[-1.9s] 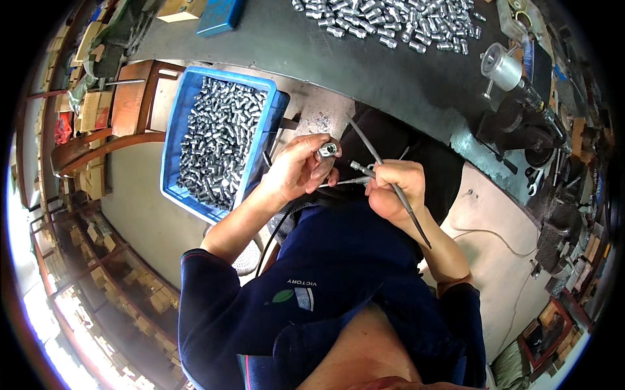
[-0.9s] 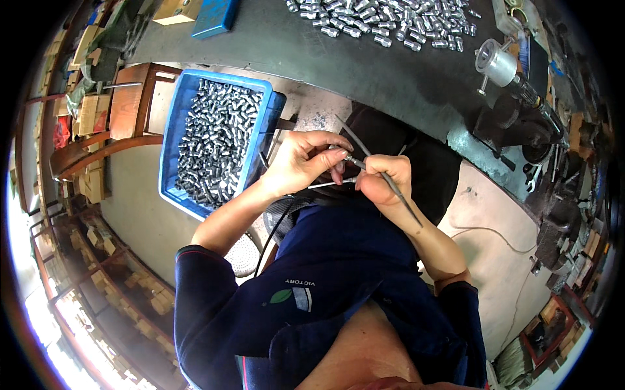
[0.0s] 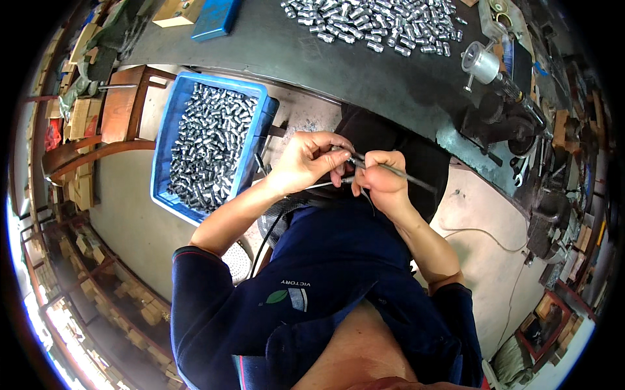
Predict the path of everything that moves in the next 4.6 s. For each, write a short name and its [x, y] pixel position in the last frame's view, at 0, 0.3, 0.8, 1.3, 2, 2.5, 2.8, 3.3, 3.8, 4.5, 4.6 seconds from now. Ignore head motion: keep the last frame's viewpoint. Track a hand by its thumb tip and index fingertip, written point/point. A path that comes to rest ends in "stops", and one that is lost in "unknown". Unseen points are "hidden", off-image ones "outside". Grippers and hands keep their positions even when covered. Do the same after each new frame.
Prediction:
long thin metal file: [387, 169] [397, 180] [372, 183] [406, 186] [413, 212] [407, 229] [404, 226] [401, 218] [395, 207] [394, 179] [391, 178]
short metal plug gauge: [362, 165] [383, 183] [347, 181] [393, 187] [401, 206] hidden hidden hidden hidden hidden hidden
silver air blow gun: [353, 180] [353, 180] [353, 180] [353, 180] [375, 231] [383, 240] [376, 236] [370, 228] [362, 222] hidden hidden
small silver metal fitting: [342, 153] [308, 126] [312, 134] [296, 114] [321, 128] [341, 141] [319, 149] [321, 147] [319, 143] [360, 146] [357, 144]
left hand: [347, 155]/[352, 153] [316, 131]/[319, 122] [316, 140]/[317, 124] [308, 119]/[308, 114] [367, 201]/[370, 197] [341, 132]/[345, 136] [322, 134]/[323, 150] [324, 134]/[324, 148] [322, 128]/[325, 141] [354, 129]/[365, 132] [351, 124]/[364, 129]
right hand: [364, 174]/[377, 184] [387, 192]/[406, 206] [359, 193]/[377, 198] [394, 198]/[406, 205] [403, 211]/[406, 227] [392, 234]/[399, 239] [387, 230]/[397, 234] [392, 224]/[393, 226] [383, 214]/[391, 219] [369, 174]/[379, 190] [364, 174]/[377, 190]

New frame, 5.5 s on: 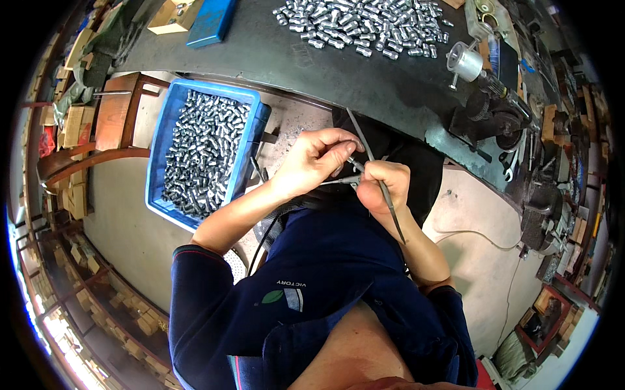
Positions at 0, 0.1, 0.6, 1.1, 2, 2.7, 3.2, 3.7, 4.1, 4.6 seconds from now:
long thin metal file: [379, 175] [384, 173] [388, 188] [384, 186] [400, 161] [409, 161] [392, 163] [371, 160] [371, 164] [372, 177]
short metal plug gauge: [359, 167] [362, 166] [377, 201] [362, 189] [390, 168] hidden hidden hidden hidden [351, 176]
small silver metal fitting: [346, 153] [346, 152] [317, 128] [324, 137] [332, 99] hidden hidden hidden hidden hidden
left hand: [351, 150]/[359, 150] [354, 151]/[360, 144] [317, 133]/[320, 118] [322, 141]/[326, 127] [332, 103]/[335, 89] [373, 148]/[365, 154] [361, 163]/[358, 160] [208, 127]/[201, 124] [206, 126]/[201, 123] [307, 143]/[320, 159]
right hand: [356, 182]/[378, 186] [362, 177]/[377, 185] [383, 220]/[406, 218] [367, 198]/[395, 203] [389, 179]/[408, 188] [390, 160]/[404, 173] [378, 165]/[394, 173] [380, 173]/[395, 178] [375, 173]/[389, 182] [356, 189]/[374, 194]

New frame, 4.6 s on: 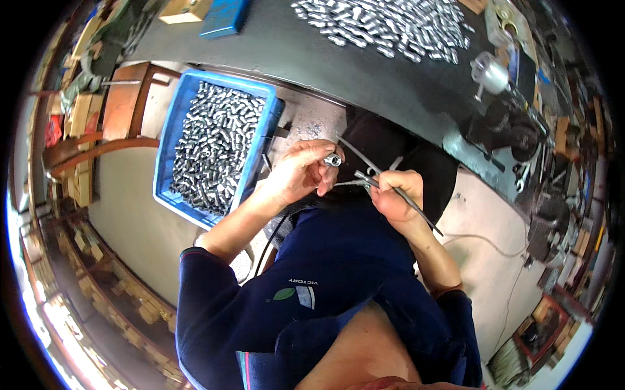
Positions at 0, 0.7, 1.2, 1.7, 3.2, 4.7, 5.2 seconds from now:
long thin metal file: [390, 182] [387, 184] [400, 182] [387, 196] [384, 185] [389, 184] [406, 193]
short metal plug gauge: [369, 179] [370, 174] [383, 181] [363, 203] [372, 191] [370, 176] [390, 197]
small silver metal fitting: [333, 160] [353, 164] [333, 144] [323, 147] hidden hidden hidden
small silver metal fitting: hidden hidden hidden hidden hidden [353, 166] [326, 142]
left hand: [326, 143]/[338, 159] [359, 162]/[362, 160] [346, 153]/[346, 144] [323, 152]/[329, 138] [204, 155]/[202, 147] [358, 162]/[358, 167] [329, 146]/[329, 136]
right hand: [374, 194]/[391, 199] [370, 192]/[389, 194] [388, 194]/[402, 200] [376, 215]/[399, 215] [384, 200]/[398, 208] [374, 196]/[391, 196] [395, 214]/[418, 215]

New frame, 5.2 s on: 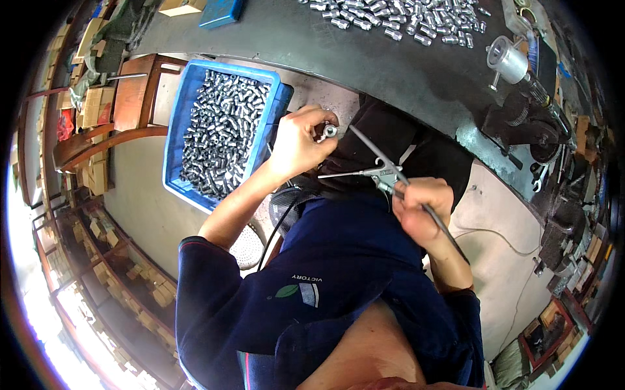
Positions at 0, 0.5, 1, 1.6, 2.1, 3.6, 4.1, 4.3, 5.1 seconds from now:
long thin metal file: [411, 188] [391, 191] [423, 178] [413, 185] [397, 182] [378, 177] [387, 171] [384, 170] [393, 197]
short metal plug gauge: [394, 192] [365, 193] [405, 179] [401, 187] [382, 184] [355, 164] [365, 163] [364, 162] [366, 200]
small silver metal fitting: [329, 131] [332, 139] [342, 71] hidden hidden hidden hidden hidden hidden
small silver metal fitting: hidden hidden hidden hidden hidden [339, 155] [347, 151] [346, 150] [328, 139]
left hand: [332, 135]/[333, 125] [330, 143]/[333, 131] [339, 76]/[343, 63] [233, 65]/[235, 54] [230, 143]/[235, 134] [338, 143]/[347, 154] [309, 137]/[315, 121] [348, 164]/[356, 147] [324, 144]/[330, 129]
right hand: [397, 211]/[424, 213] [379, 208]/[400, 208] [411, 187]/[428, 203] [406, 196]/[421, 212] [390, 190]/[405, 205] [365, 189]/[382, 187] [363, 182]/[392, 182] [364, 185]/[386, 183] [382, 218]/[405, 214]

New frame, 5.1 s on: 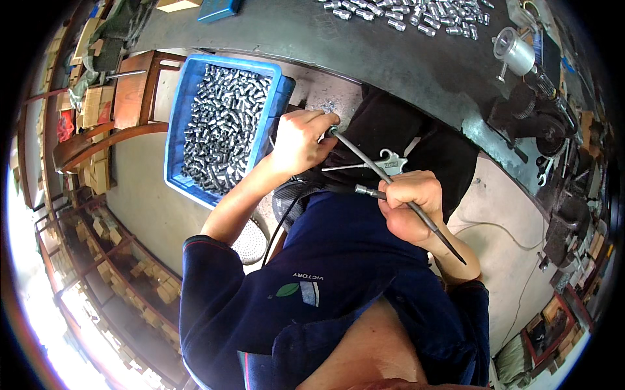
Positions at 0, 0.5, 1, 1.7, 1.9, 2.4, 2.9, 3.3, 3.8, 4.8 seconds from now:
long thin metal file: [399, 190] [401, 179] [408, 191] [416, 188] [403, 185] [402, 184] [402, 172] [389, 172] [409, 161] [402, 157]
short metal plug gauge: [372, 193] [375, 177] [387, 192] [400, 190] [386, 188] [386, 185] [374, 162] [364, 159] [374, 155] [381, 150]
small silver metal fitting: [331, 131] [308, 113] [323, 66] hidden hidden hidden hidden hidden hidden hidden
small silver metal fitting: hidden hidden hidden hidden hidden [229, 130] [332, 140] [345, 151] [354, 148] [365, 137]
left hand: [327, 136]/[333, 121] [310, 118]/[310, 106] [329, 67]/[325, 56] [265, 18]/[264, 11] [217, 122]/[216, 111] [237, 132]/[233, 124] [339, 153]/[343, 138] [344, 159]/[358, 146] [358, 160]/[370, 145] [371, 135]/[373, 141]
right hand: [388, 211]/[412, 208] [386, 193]/[409, 195] [387, 214]/[417, 209] [404, 197]/[422, 210] [390, 200]/[411, 204] [387, 198]/[407, 201] [379, 200]/[409, 183] [374, 183]/[392, 180] [388, 170]/[400, 177] [386, 165]/[402, 172]

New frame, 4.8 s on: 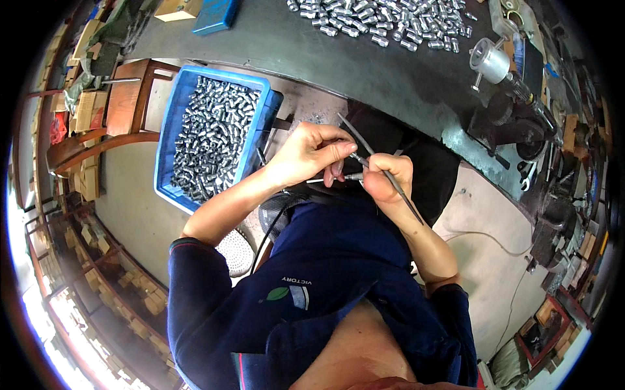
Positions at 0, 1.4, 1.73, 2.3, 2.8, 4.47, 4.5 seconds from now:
long thin metal file: [383, 168] [402, 190] [399, 183] [419, 221] [403, 221] [386, 197] [386, 196]
short metal plug gauge: [362, 161] hidden hidden hidden hidden [368, 190] [369, 189]
silver air blow gun: [356, 177] [356, 177] [373, 178] [380, 235] [377, 226] [375, 180] [375, 180]
small silver metal fitting: [347, 149] [316, 130] [321, 139] [323, 138] [325, 137] [357, 175] [357, 175]
left hand: [352, 147]/[354, 152] [310, 119]/[321, 125] [314, 132]/[328, 132] [355, 203]/[359, 193] [324, 124]/[329, 137] [358, 169]/[366, 174] [360, 170]/[367, 174]
right hand: [367, 175]/[383, 182] [392, 205]/[401, 208] [390, 186]/[397, 192] [412, 224]/[411, 238] [390, 228]/[399, 232] [364, 208]/[391, 209] [364, 207]/[390, 208]

